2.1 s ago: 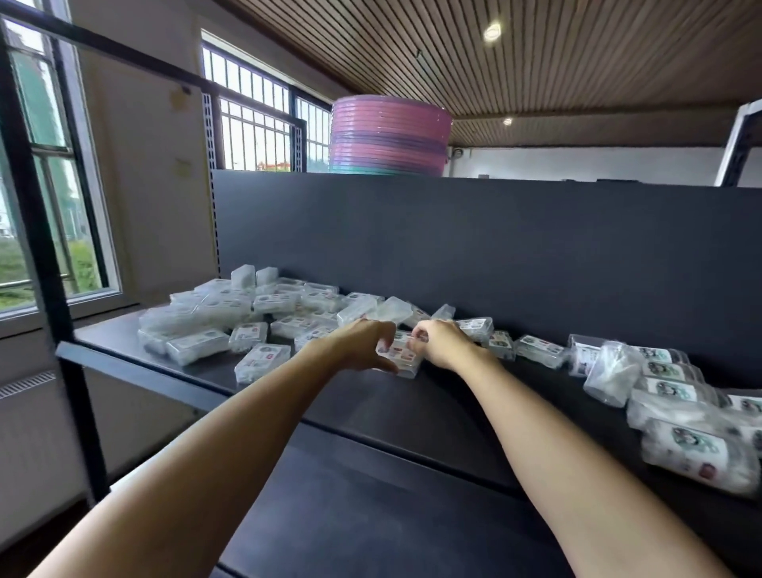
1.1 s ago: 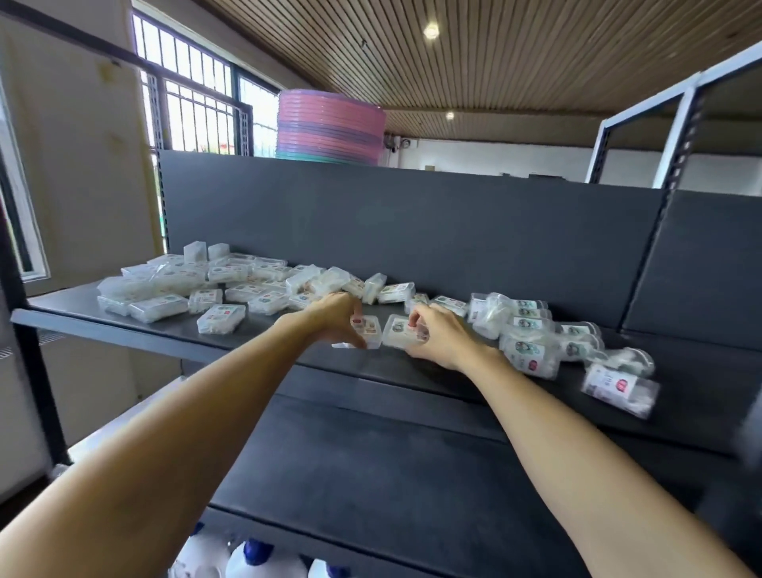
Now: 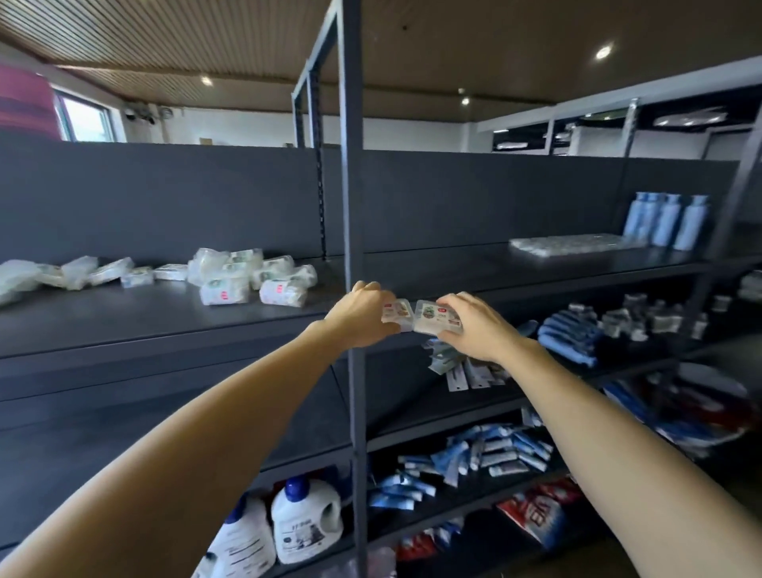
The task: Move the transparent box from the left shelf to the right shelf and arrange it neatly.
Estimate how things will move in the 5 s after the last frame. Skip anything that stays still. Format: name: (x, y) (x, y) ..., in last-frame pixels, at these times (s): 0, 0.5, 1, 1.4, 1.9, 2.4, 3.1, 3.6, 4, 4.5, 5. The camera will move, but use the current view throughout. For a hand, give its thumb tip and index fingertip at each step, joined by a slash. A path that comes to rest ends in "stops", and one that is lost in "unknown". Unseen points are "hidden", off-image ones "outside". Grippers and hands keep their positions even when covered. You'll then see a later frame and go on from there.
small transparent labeled box: (395, 313) (461, 279) (485, 267) (491, 260) (483, 257) (476, 254) (476, 251) stops
small transparent labeled box: (433, 317) (494, 292) (516, 274) (512, 261) (493, 255) (489, 254) (484, 252) (484, 252) (487, 250) stops
left hand: (402, 326)/(393, 304) (469, 285)/(459, 269) (499, 270)/(482, 264) (510, 260)/(495, 255) (501, 254)/(493, 250) (489, 251)/(486, 245) (488, 248)/(485, 245) (489, 248)/(485, 240) (497, 247)/(492, 245) (470, 255)/(458, 243) (412, 317)/(397, 307)
right hand: (440, 332)/(438, 301) (505, 294)/(500, 269) (529, 273)/(524, 255) (533, 257)/(524, 242) (521, 250)/(512, 240) (522, 245)/(513, 242) (512, 246)/(504, 237) (510, 245)/(504, 238) (515, 246)/(509, 240) (489, 256)/(480, 245) (433, 310)/(414, 294)

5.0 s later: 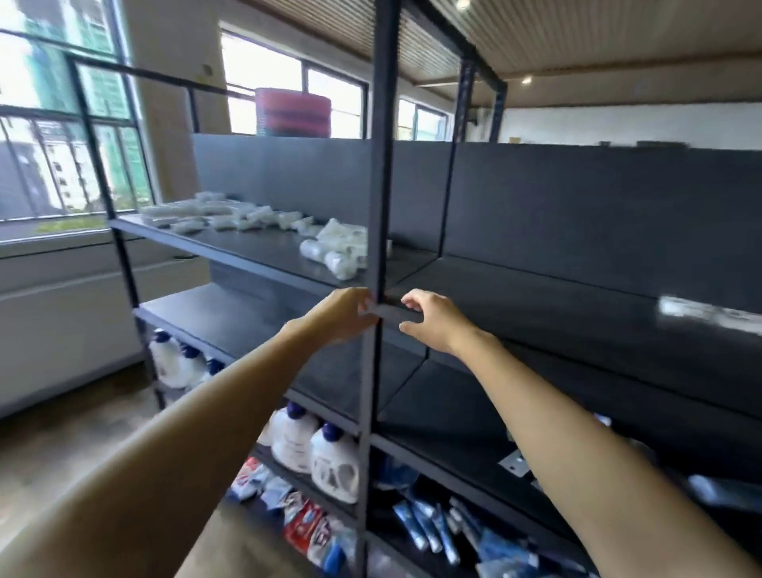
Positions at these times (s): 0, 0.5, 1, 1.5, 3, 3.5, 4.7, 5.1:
small transparent labeled box: hidden hidden hidden hidden (200, 221) (203, 223) (254, 241) (273, 266)
small transparent labeled box: hidden hidden hidden hidden (216, 223) (217, 223) (258, 247) (282, 278)
left hand: (372, 320)/(372, 306) (257, 290)/(255, 269) (222, 239)/(218, 230) (193, 233)/(192, 226) (199, 225)/(201, 219) (202, 226)/(205, 219) (248, 240)/(263, 234) (267, 268)/(278, 265)
right hand: (402, 325)/(403, 303) (286, 295)/(290, 274) (244, 243)/(248, 228) (213, 238)/(217, 227) (211, 225)/(220, 219) (212, 225)/(221, 221) (251, 253)/(265, 241) (272, 287)/(289, 274)

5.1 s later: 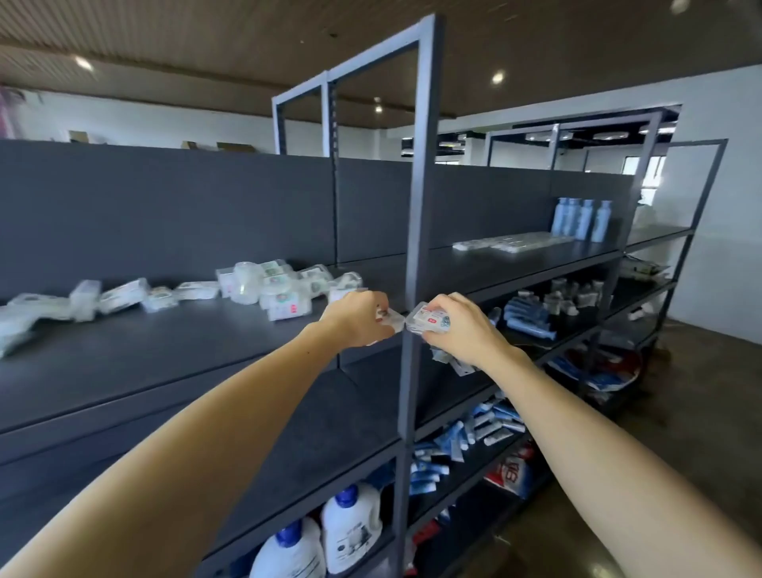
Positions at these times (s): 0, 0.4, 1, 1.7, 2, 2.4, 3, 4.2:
small transparent labeled box: (391, 319) (496, 307) (533, 285) (505, 258) (496, 255) (493, 251) (486, 255) (492, 252)
small transparent labeled box: (427, 319) (527, 312) (558, 291) (531, 259) (515, 255) (505, 252) stops
left hand: (396, 322)/(382, 317) (498, 314)/(489, 303) (537, 289)/(526, 283) (510, 261)/(502, 255) (499, 257)/(493, 254) (497, 251)/(492, 251) (482, 248)/(481, 247) (498, 251)/(490, 251)
right hand: (425, 334)/(430, 311) (524, 324)/(528, 305) (556, 301)/(559, 285) (531, 267)/(535, 257) (516, 260)/(516, 253) (507, 253)/(504, 248) stops

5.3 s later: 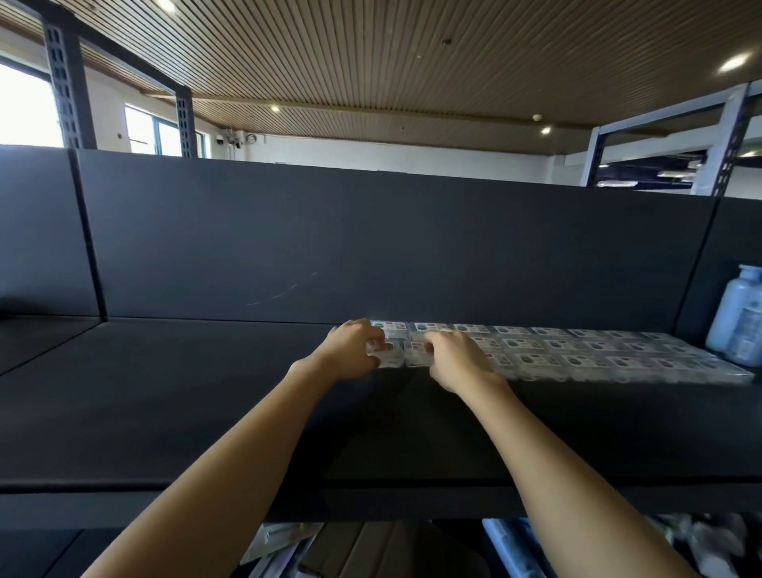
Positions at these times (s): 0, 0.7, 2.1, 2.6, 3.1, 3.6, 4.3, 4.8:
left hand: (377, 360)/(379, 349) (362, 358)/(381, 336) (397, 348)/(396, 329) (398, 347)/(403, 332) (397, 351)/(396, 336) (330, 366)/(333, 349) outside outside
right hand: (443, 361)/(428, 348) (453, 365)/(424, 351) (440, 356)/(431, 335) (436, 361)/(433, 324) (427, 361)/(426, 329) (383, 367)/(385, 341) outside outside

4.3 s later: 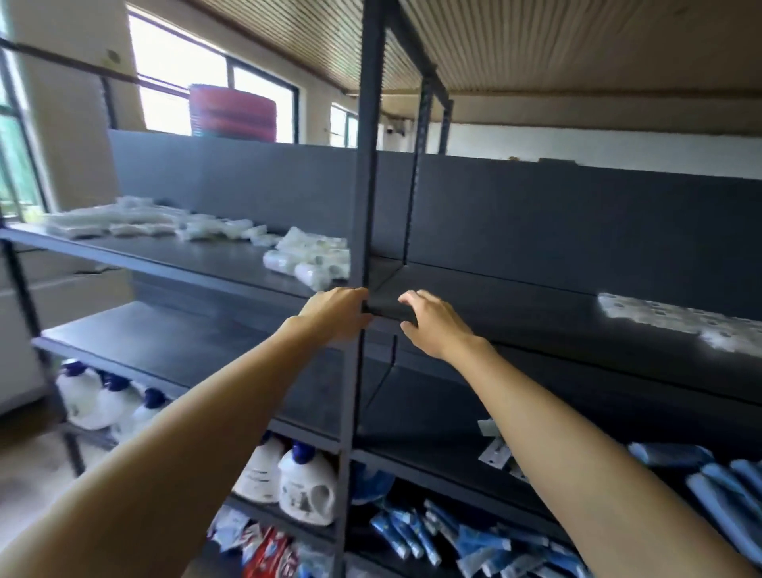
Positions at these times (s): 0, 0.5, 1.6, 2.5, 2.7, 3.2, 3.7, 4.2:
small transparent labeled box: hidden hidden hidden (157, 224) (158, 225) (164, 217) (235, 236) (317, 289)
small transparent labeled box: hidden hidden hidden (195, 225) (194, 225) (200, 228) (249, 243) (339, 311)
left hand: (371, 314)/(364, 303) (224, 298)/(224, 277) (144, 230)/(145, 221) (163, 230)/(167, 223) (160, 230)/(163, 227) (158, 220)/(168, 211) (223, 239)/(241, 229) (301, 287)/(325, 282)
right hand: (406, 322)/(402, 299) (259, 294)/(262, 271) (177, 234)/(180, 221) (197, 230)/(195, 223) (194, 232)/(194, 222) (205, 233)/(206, 223) (249, 256)/(254, 243) (342, 323)/(343, 308)

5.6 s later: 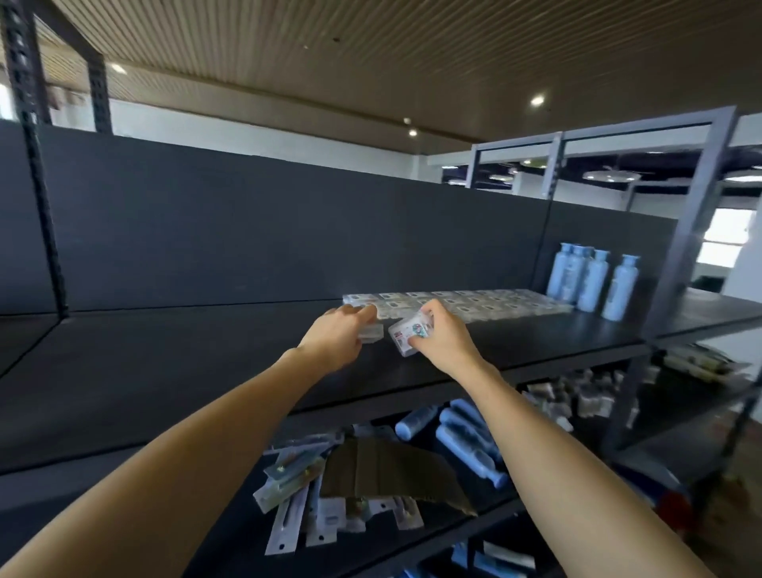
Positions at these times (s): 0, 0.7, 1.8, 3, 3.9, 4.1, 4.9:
small transparent labeled box: (369, 331) (389, 322) (384, 329) (379, 328) (386, 323) (386, 320) (386, 326)
small transparent labeled box: (410, 331) (411, 323) (414, 326) (412, 323) (413, 319) (417, 316) (417, 325)
left hand: (351, 333)/(366, 319) (399, 324)/(388, 314) (377, 319)/(379, 319) (378, 331)/(375, 313) (386, 325)/(381, 306) (387, 325)/(377, 303) (379, 330)/(378, 312)
right hand: (412, 338)/(422, 316) (414, 317)/(424, 313) (420, 323)/(416, 321) (423, 324)/(413, 319) (413, 323)/(409, 312) (434, 315)/(419, 301) (427, 328)/(411, 318)

